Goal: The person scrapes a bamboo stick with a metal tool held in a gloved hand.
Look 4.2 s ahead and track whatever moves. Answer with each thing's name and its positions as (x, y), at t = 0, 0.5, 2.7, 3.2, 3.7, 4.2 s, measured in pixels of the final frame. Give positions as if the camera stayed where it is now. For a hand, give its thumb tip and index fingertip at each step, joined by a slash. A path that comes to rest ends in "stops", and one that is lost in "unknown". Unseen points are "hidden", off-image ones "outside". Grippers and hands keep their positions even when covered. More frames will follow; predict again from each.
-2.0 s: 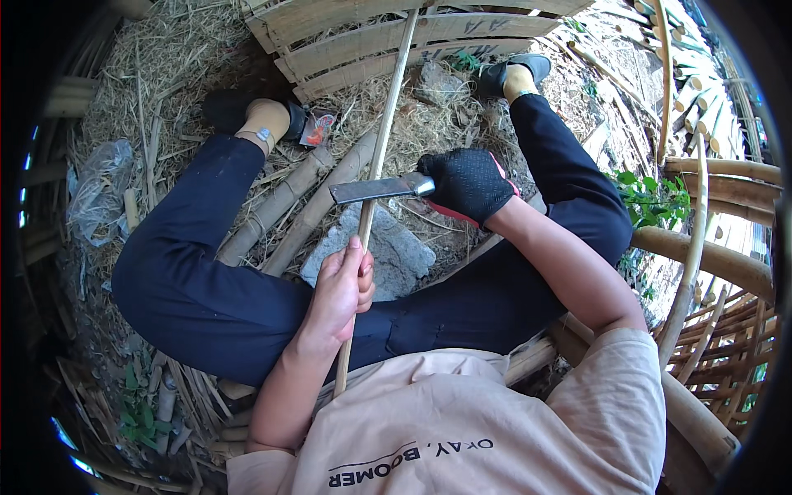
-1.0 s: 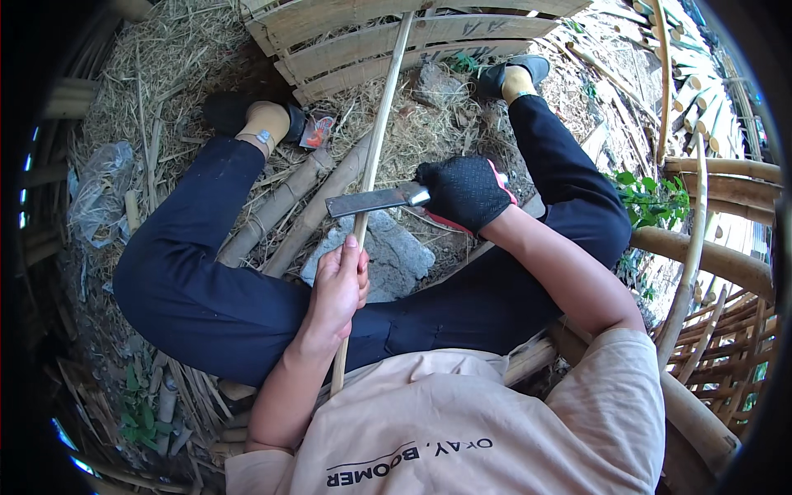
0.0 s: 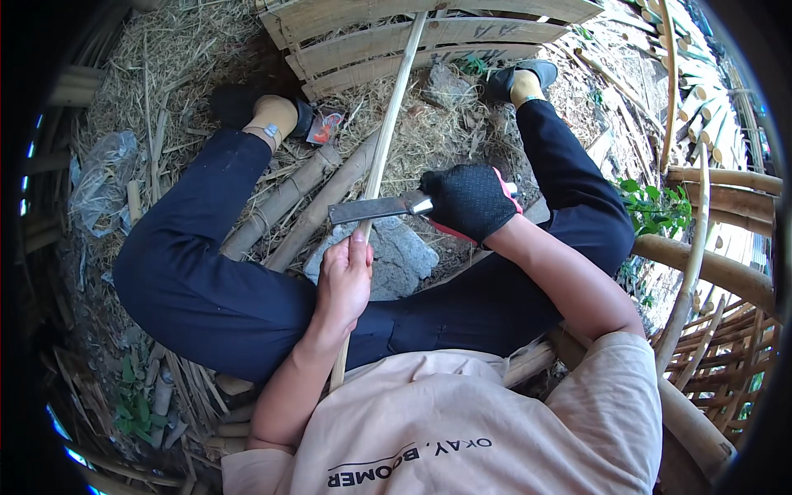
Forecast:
flat metal scraping knife: (396, 205) (406, 196) (399, 203) (413, 171) (415, 160) (434, 133)
right hand: (438, 202)/(434, 197) (444, 190)/(437, 182) (441, 190)/(442, 182) (449, 177)/(449, 172) (452, 170)/(452, 166) (466, 151)/(468, 147)

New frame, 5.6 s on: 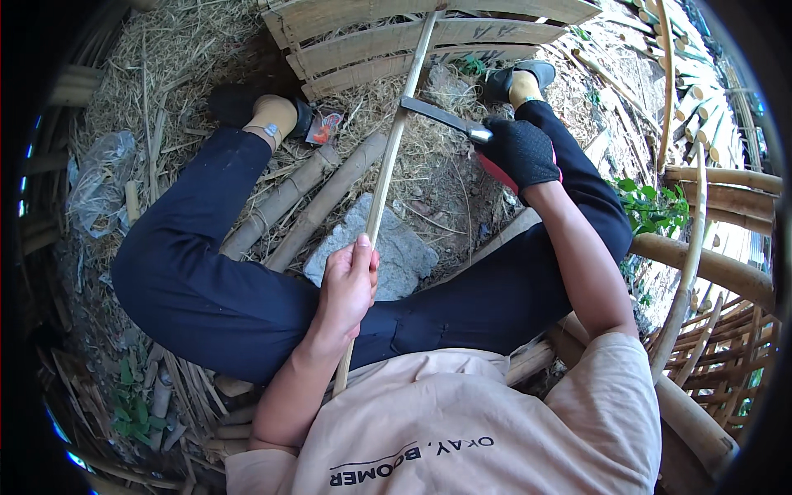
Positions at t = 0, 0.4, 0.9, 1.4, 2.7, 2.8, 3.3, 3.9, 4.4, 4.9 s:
long thin bamboo stick: (380, 200) (380, 191) (380, 184) (378, 201) (376, 203) (373, 203) (371, 210) (378, 201) stops
flat metal scraping knife: (457, 124) (400, 207) (404, 198) (440, 141) (454, 132) (439, 153) (407, 190) (444, 138) (407, 181) (453, 122)
right hand: (477, 144)/(482, 139) (434, 207)/(436, 200) (443, 194)/(440, 188) (463, 157)/(471, 152) (464, 155)/(475, 149) (452, 168)/(461, 159) (444, 189)/(441, 184) (467, 152)/(473, 147) (448, 180)/(448, 176) (468, 140)/(475, 137)

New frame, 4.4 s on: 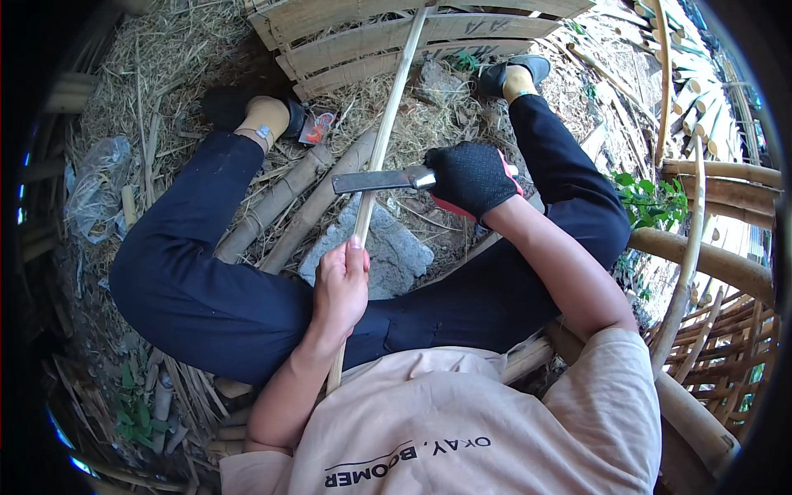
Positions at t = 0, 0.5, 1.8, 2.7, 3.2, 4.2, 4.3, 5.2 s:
flat metal scraping knife: (400, 179) (445, 118) (420, 151) (444, 115) (452, 114) (400, 172) stops
right hand: (441, 177)/(441, 173) (460, 137)/(468, 133) (444, 162)/(449, 155) (461, 140)/(469, 133) (456, 149)/(472, 136) (422, 189)/(435, 173) (422, 186)/(434, 175) (442, 166)/(440, 161)

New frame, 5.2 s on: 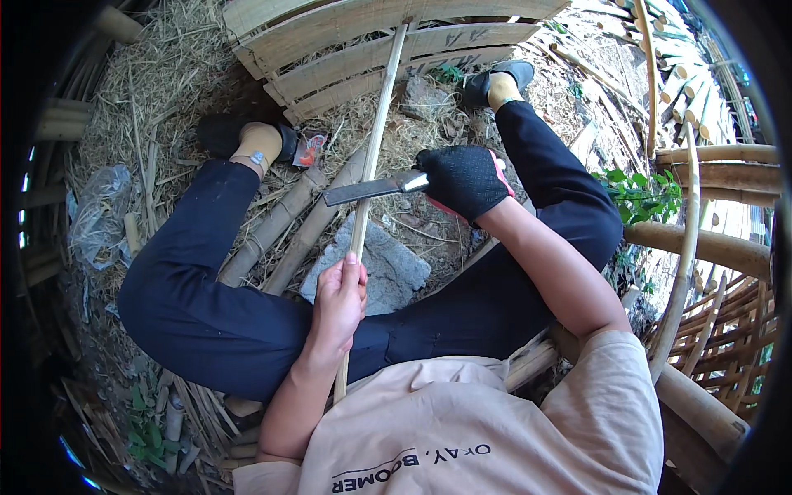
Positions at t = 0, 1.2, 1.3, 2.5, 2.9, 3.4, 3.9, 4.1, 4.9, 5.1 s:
long thin bamboo stick: (363, 212) (360, 213) (362, 214) (361, 217) (362, 215) (356, 219) (360, 212) (360, 196) (360, 207) (361, 202)
flat metal scraping knife: (391, 186) (410, 147) (399, 184) (396, 191) (391, 187) (398, 190) (382, 220) (385, 206) (383, 219) (388, 210)
right hand: (431, 180)/(429, 175) (441, 159)/(445, 152) (427, 184)/(432, 175) (426, 191)/(430, 183) (431, 179)/(431, 176) (435, 185)/(436, 181) (423, 205)/(421, 200) (429, 188)/(428, 186) (422, 205)/(420, 200) (430, 189)/(428, 186)

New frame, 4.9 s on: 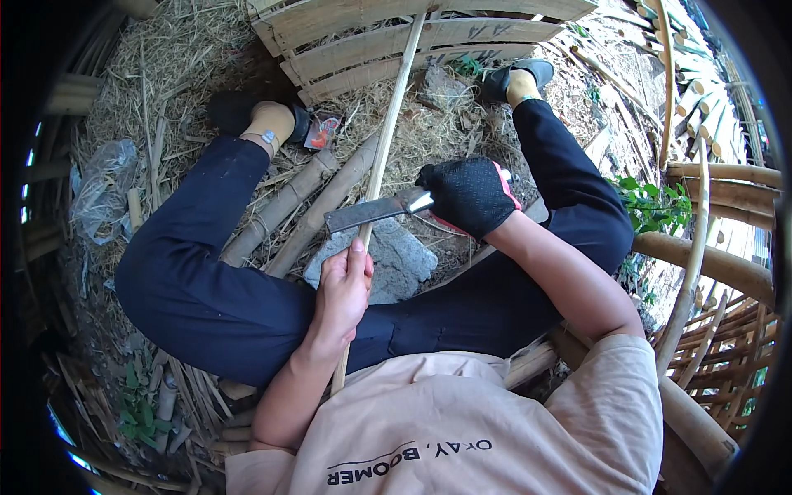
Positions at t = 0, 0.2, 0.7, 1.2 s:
flat metal scraping knife: (395, 207) (400, 198) (413, 174) (413, 162)
right hand: (435, 195)/(433, 190) (444, 180)/(442, 177) (443, 178)/(445, 169) (451, 166)/(450, 162)

